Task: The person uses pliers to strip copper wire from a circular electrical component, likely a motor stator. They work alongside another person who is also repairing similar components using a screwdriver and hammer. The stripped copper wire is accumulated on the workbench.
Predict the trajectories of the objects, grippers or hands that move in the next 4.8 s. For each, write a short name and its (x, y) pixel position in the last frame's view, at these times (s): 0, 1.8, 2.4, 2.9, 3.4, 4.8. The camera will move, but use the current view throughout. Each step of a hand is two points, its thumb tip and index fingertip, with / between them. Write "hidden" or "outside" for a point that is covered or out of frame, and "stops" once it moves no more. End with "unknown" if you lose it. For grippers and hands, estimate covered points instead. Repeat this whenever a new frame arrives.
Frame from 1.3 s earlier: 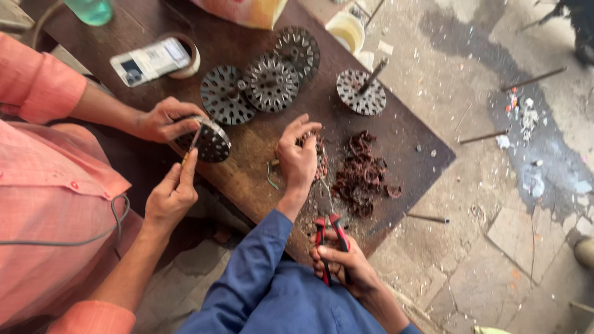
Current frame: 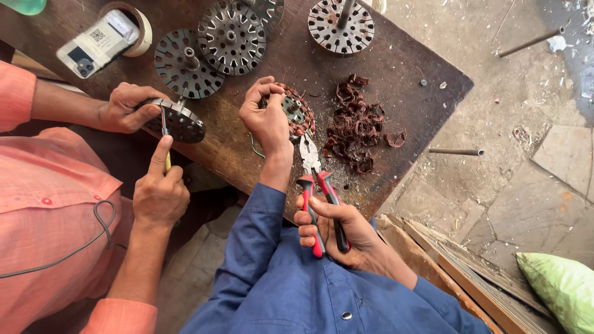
red and black pliers: (316, 190) hidden (347, 163) (359, 153) (357, 180) (347, 182)
stator with copper windings: (290, 111) (319, 117) (300, 108) (303, 103) (314, 105) (309, 104)
left hand: (281, 92)/(283, 91) (403, 82)/(404, 57) (296, 92)/(292, 71) (319, 85)/(295, 67) (319, 91)/(310, 65) (311, 83)/(299, 67)
right hand: (319, 204)/(306, 206) (302, 176)/(301, 185) (346, 174)/(353, 173) (351, 168)/(364, 160) (362, 166)/(355, 183) (351, 197)/(322, 182)

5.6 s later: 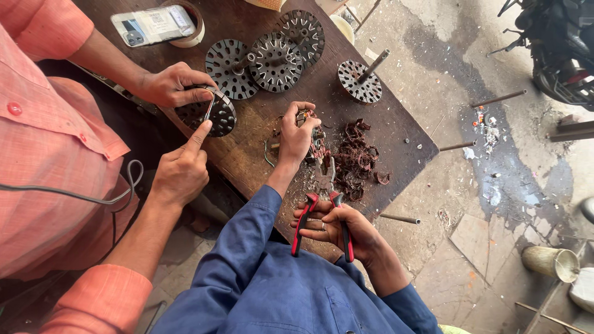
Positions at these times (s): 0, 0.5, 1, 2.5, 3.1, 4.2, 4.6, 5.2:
red and black pliers: (324, 204) (331, 197) (332, 197) (353, 204) (333, 195) (327, 198) (326, 197) (305, 200)
left hand: (316, 119)/(314, 108) (314, 121)/(314, 110) (313, 120)/(314, 108) (264, 125)/(274, 97) (306, 101)/(324, 98) (287, 137)/(293, 128) (279, 101)/(283, 95) (293, 99)/(313, 106)
right hand: (327, 218)/(304, 199) (332, 200)/(309, 204) (333, 196)/(317, 196) (350, 203)/(334, 196) (328, 204)/(318, 186) (322, 208)/(312, 194) (321, 206)/(313, 188) (303, 210)/(289, 198)

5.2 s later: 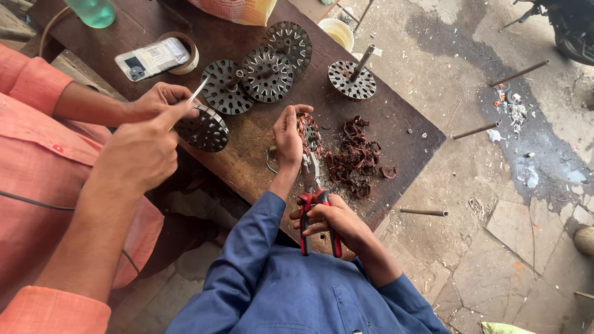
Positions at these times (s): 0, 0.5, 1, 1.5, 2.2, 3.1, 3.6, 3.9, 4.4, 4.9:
red and black pliers: (316, 202) (315, 213) (321, 207) (324, 203) (330, 198) (332, 199) (327, 198) (330, 205) (336, 202) (337, 201)
left hand: (288, 108)/(309, 111) (288, 127)/(308, 128) (293, 128)/(302, 124) (309, 121)/(313, 103) (304, 125)/(310, 124) (295, 115)/(297, 110) (299, 120)/(300, 114) (299, 121)/(302, 115) (301, 121)/(302, 122) (302, 122)/(303, 122)
right hand: (314, 212)/(301, 203) (312, 204)/(297, 211) (317, 198)/(303, 202) (327, 208)/(303, 203) (328, 210)/(321, 199) (323, 209)/(323, 206) (324, 210)/(314, 202) (333, 218)/(316, 210) (338, 204)/(324, 208) (333, 200)/(315, 203)

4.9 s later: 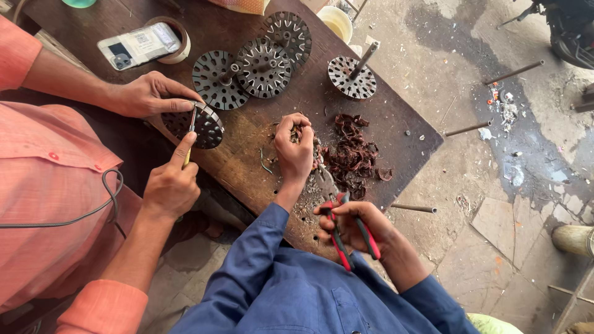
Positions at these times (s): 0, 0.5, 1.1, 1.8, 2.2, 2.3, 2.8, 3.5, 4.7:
red and black pliers: (340, 213) (330, 205) (336, 199) (330, 206) (336, 213) (337, 217) (338, 216) (333, 216) (352, 218)
right hand: (336, 213)/(317, 215) (321, 212)/(328, 191) (328, 197)/(317, 191) (327, 216)/(315, 197) (339, 227)/(319, 210) (336, 225)/(315, 216) (332, 207)/(329, 211) (320, 230)/(321, 228) (343, 230)/(330, 207)

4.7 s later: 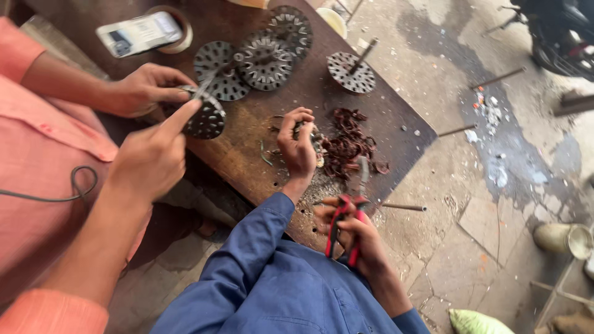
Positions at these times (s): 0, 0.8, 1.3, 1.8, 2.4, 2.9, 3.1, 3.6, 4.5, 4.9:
red and black pliers: (351, 212) (323, 210) (323, 197) (321, 212) (327, 208) (319, 210) stops
stator with copper windings: (311, 144) (304, 140) (304, 141) (304, 142) (303, 141) (301, 142) (300, 141) (301, 140) (303, 138) (302, 135)
left hand: (306, 124)/(310, 123) (306, 120)/(299, 105) (305, 122)/(310, 115) (303, 121)/(307, 116) stops
right hand: (342, 223)/(328, 201) (321, 230)/(307, 210) (322, 196)/(306, 190) (320, 215)/(300, 206) (328, 205)/(310, 203) (313, 212)/(300, 203) (317, 213)/(306, 204) (302, 227)/(299, 216) (309, 224)/(302, 214) (312, 223)/(301, 214)

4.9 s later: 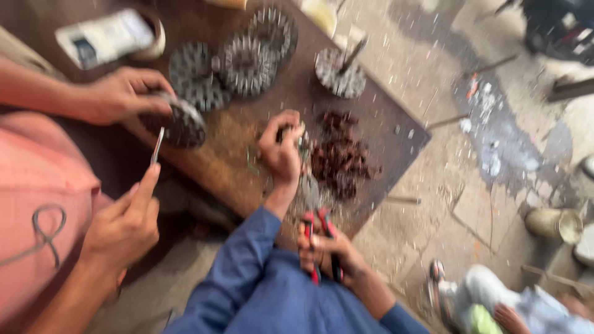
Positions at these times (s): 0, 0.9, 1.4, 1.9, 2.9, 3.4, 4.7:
red and black pliers: (316, 226) (329, 211) (338, 206) (324, 210) (316, 204) (320, 214) (330, 210)
left hand: (295, 131)/(297, 126) (295, 130)/(300, 129) (299, 132)/(302, 126) (298, 132)/(296, 130) (304, 146)/(299, 135) (303, 133)/(290, 107) (299, 136)/(299, 132)
right hand: (313, 240)/(301, 228) (326, 223)/(318, 211) (332, 206)/(320, 209) (331, 200)/(307, 201) (311, 209)/(308, 204) (316, 221)/(313, 218) (323, 214)/(326, 213)

